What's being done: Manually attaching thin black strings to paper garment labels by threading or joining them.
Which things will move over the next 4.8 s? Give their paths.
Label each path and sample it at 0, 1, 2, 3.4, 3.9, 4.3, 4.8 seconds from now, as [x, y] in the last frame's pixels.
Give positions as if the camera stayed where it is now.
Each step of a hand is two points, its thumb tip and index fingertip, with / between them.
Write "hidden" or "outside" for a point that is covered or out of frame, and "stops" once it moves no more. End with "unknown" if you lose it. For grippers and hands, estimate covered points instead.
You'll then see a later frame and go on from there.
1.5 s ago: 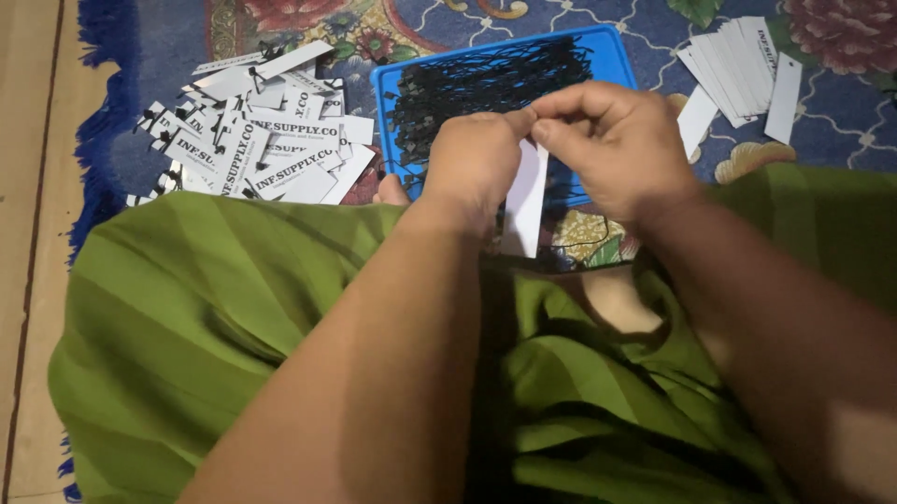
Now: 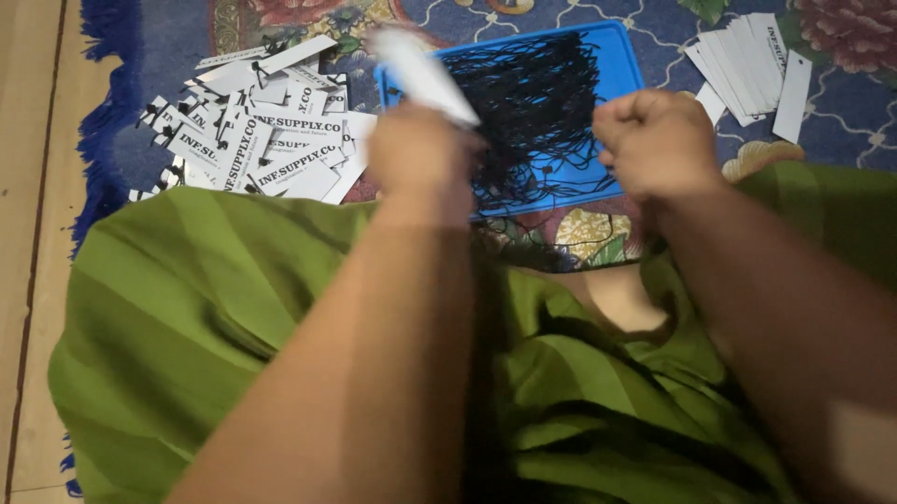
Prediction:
white paper garment label: [425, 78] [274, 61] stops
white paper garment label: [708, 106] [708, 106] hidden [698, 109] [531, 158] [508, 179] [531, 192]
thin black string: [378, 41] [244, 47] stops
left hand: [432, 121]/[434, 112] [503, 153]/[518, 149] [556, 152]/[559, 163] [512, 143]/[515, 148] [510, 89]/[494, 98] [502, 128]/[500, 128] [521, 151]/[524, 154]
right hand: [602, 127]/[597, 127] [557, 132]/[561, 132] [618, 56]/[614, 50] [695, 135]/[715, 152] [552, 193]/[563, 192] [556, 154]/[551, 158] [555, 166]/[551, 162]

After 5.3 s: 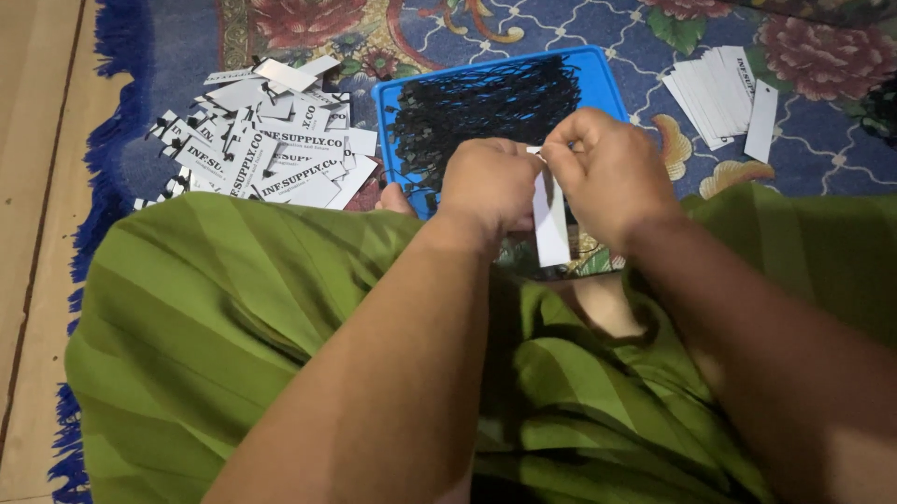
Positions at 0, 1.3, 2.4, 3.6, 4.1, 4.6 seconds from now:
white paper garment label: [549, 209] [527, 211] [519, 168] [556, 180] [535, 186] [549, 166]
thin black string: [538, 155] [548, 145] hidden hidden hidden [573, 108]
left hand: [534, 166]/[542, 171] [536, 139]/[544, 146] [513, 110]/[526, 116] [564, 125]/[547, 122] [553, 139]/[542, 132] [552, 110]/[564, 141]
right hand: [554, 157]/[551, 158] [545, 157]/[548, 161] [602, 170]/[603, 175] [569, 133]/[565, 133] [565, 135]/[598, 155] [569, 110]/[582, 124]

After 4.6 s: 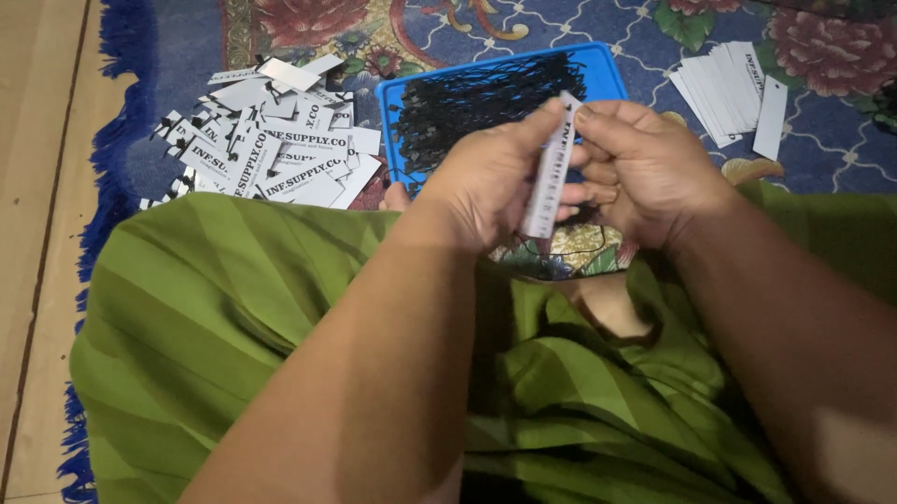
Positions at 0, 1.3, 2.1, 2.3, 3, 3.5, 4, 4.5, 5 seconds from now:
white paper garment label: [552, 167] [549, 173] [544, 156] [557, 161] [523, 143] [541, 161] [544, 157] [533, 178] [532, 188]
thin black string: [576, 108] [576, 114] [573, 108] [578, 103] [534, 120] [544, 155] [556, 149] [551, 134] [553, 138]
left hand: [555, 110]/[568, 141] [566, 143]/[555, 125] [523, 110]/[534, 103] [550, 103]/[575, 143] [518, 128]/[514, 125] [531, 167]/[539, 166] [558, 167]/[553, 160] [535, 128]/[542, 136] [541, 148]/[547, 131]
right hand: [572, 110]/[586, 124] [571, 125]/[580, 131] [590, 121]/[589, 122] [586, 117]/[585, 121] [560, 137]/[557, 140] [562, 158]/[554, 153] [571, 142]/[571, 141] stops

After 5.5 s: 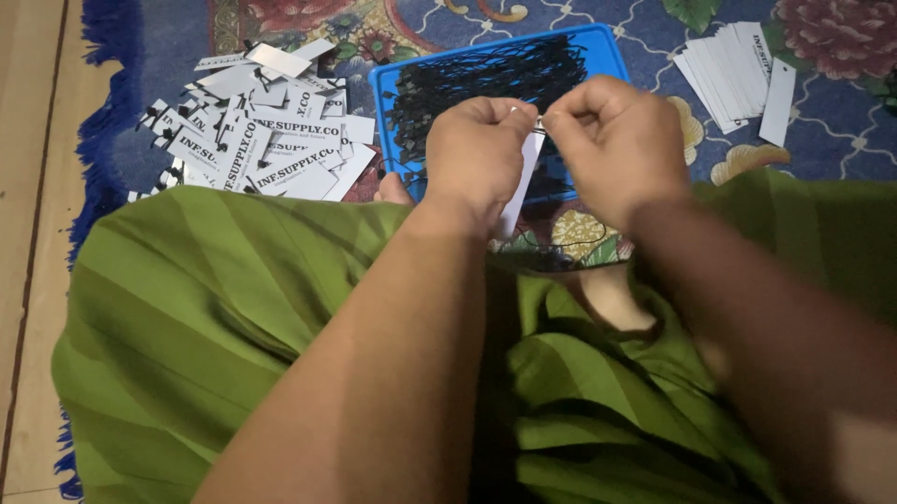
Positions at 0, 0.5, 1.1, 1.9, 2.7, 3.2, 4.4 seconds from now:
white paper garment label: [520, 179] [515, 173] [550, 169] [522, 123] [306, 159] [173, 181] [173, 181]
thin black string: [538, 125] [527, 114] [536, 108] [498, 66] hidden hidden hidden
left hand: [521, 116]/[530, 120] [504, 93]/[517, 105] [518, 97]/[530, 105] [475, 83]/[456, 77] [320, 112]/[302, 107] [514, 174]/[491, 187] [543, 146]/[540, 121]
right hand: [558, 122]/[558, 130] [548, 133]/[549, 137] [556, 123]/[555, 124] [532, 186]/[525, 182] [552, 180]/[559, 172] [533, 196]/[539, 202] [548, 143]/[541, 140]

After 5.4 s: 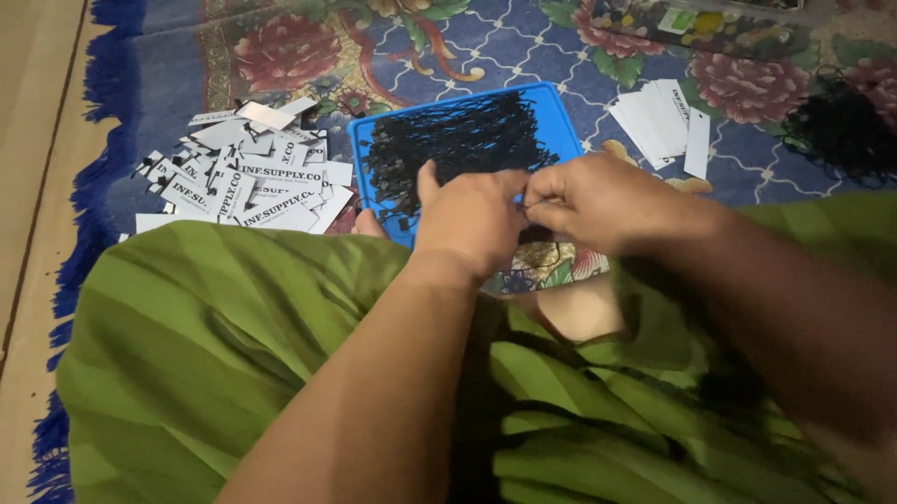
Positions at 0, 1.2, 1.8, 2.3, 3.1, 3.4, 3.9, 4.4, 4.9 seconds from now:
white paper garment label: [697, 143] [697, 143] [724, 145] [591, 126] [485, 230] [502, 235] [512, 235] [553, 250] [528, 238]
thin black string: hidden hidden hidden hidden [507, 217] [523, 199] hidden hidden hidden
left hand: [515, 223]/[520, 197] [539, 237]/[536, 230] [518, 214]/[510, 208] [524, 195]/[510, 207] [478, 209]/[484, 205] [504, 222]/[516, 219] [516, 230]/[527, 199] [558, 239]/[556, 241] [543, 213]/[542, 215]
right hand: [536, 218]/[536, 220] [694, 186]/[712, 178] [732, 219]/[742, 213] [635, 165]/[646, 170] [524, 220]/[515, 211] [539, 213]/[532, 202] [535, 203]/[521, 194] [549, 186]/[533, 155] [562, 207]/[532, 149]

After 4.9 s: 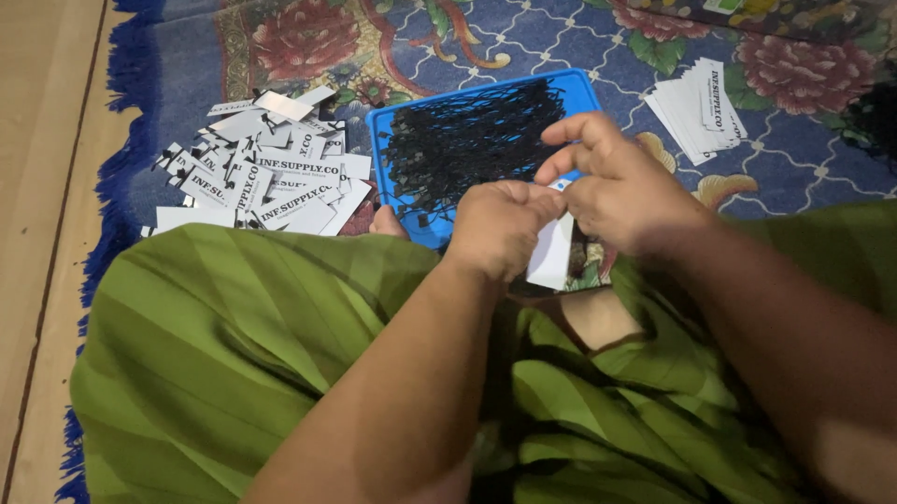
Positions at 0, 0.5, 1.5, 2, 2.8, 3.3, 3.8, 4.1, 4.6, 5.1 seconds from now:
white paper garment label: [554, 241] [524, 223] [536, 239] [543, 234] [500, 231] [515, 199] [520, 192] [522, 188] [535, 226] [527, 238]
thin black string: hidden [535, 174] [536, 196] [537, 181] stops
left hand: [560, 203]/[559, 205] [518, 199]/[510, 181] [522, 193]/[527, 201] [525, 182]/[537, 190] [501, 195]/[508, 201] [517, 171]/[515, 180] [533, 171]/[543, 202] [533, 186]/[532, 198] [525, 163]/[530, 184] [534, 182]/[536, 189]
right hand: [582, 197]/[551, 135] [550, 195]/[551, 189] [549, 206]/[546, 203] [549, 191]/[540, 188] [570, 169]/[573, 173] [540, 190]/[531, 190] [546, 199]/[547, 197] [545, 200]/[546, 199] [538, 184]/[534, 185] [542, 195]/[539, 194]

